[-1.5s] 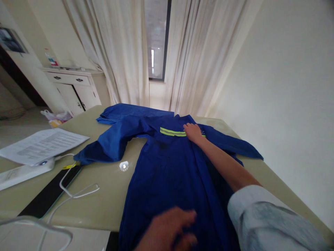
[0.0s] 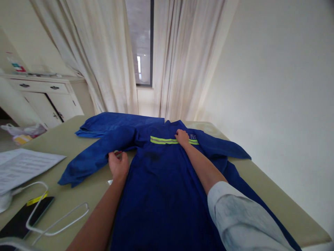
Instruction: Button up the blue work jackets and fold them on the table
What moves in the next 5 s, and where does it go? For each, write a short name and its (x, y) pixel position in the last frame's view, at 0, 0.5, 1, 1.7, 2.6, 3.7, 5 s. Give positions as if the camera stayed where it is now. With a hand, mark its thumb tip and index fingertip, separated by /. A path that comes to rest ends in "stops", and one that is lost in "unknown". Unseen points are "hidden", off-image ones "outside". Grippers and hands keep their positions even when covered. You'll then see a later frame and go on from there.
blue work jacket with yellow reflective stripes: (170, 173) (171, 174) (168, 174) (170, 176) (171, 173) (176, 176) (175, 175)
left hand: (124, 153)/(118, 148) (124, 154)/(121, 150) (124, 155)/(120, 150) (142, 155)/(143, 159) (164, 168)/(161, 163) (162, 156)/(162, 148) (162, 151)/(162, 151)
right hand: (176, 135)/(177, 134) (176, 137)/(175, 138) (175, 139)/(174, 140) (167, 144)/(165, 144) (173, 138)/(171, 138) (207, 145)/(207, 142) (203, 149)/(198, 148)

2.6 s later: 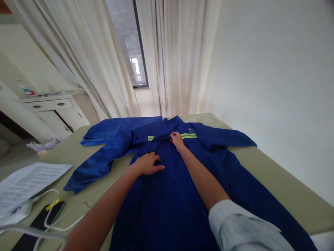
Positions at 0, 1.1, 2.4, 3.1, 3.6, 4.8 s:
left hand: (162, 165)/(160, 161) (161, 153)/(161, 146) (160, 148)/(161, 148) stops
right hand: (171, 135)/(169, 134) (206, 137)/(206, 134) (202, 142)/(197, 141) (201, 151)/(201, 150) (200, 150)/(199, 148) (197, 146)/(195, 141)

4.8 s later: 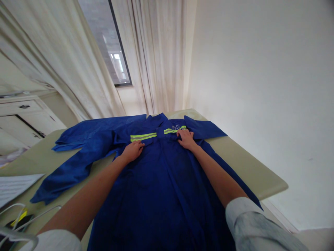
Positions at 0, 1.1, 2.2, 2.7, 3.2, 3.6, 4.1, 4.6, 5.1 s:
left hand: (142, 147)/(145, 147) (142, 147)/(145, 146) (142, 147)/(145, 146) (142, 147)/(145, 146) (143, 147)/(145, 147) (143, 147)/(145, 146) (139, 149)/(143, 143) (89, 157)/(83, 153) (112, 126)/(115, 111)
right hand: (178, 140)/(177, 136) (179, 135)/(179, 135) (183, 134)/(182, 133) (185, 134)/(183, 130) (183, 138)/(179, 135) (183, 133)/(180, 130) (173, 143)/(174, 134) (171, 144)/(177, 134) (172, 144)/(178, 133)

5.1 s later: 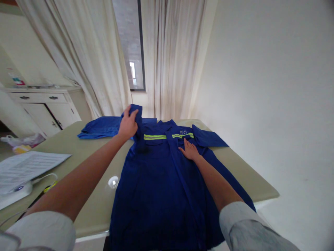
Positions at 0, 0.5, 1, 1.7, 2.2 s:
left hand: (135, 122)/(140, 111) (150, 143)/(147, 135) (136, 141)/(140, 133) (136, 145)/(138, 138) (137, 147)/(142, 143)
right hand: (179, 146)/(184, 138) (179, 149)/(182, 144) (190, 121)/(192, 120) (185, 119)/(185, 117) (192, 128)/(195, 125)

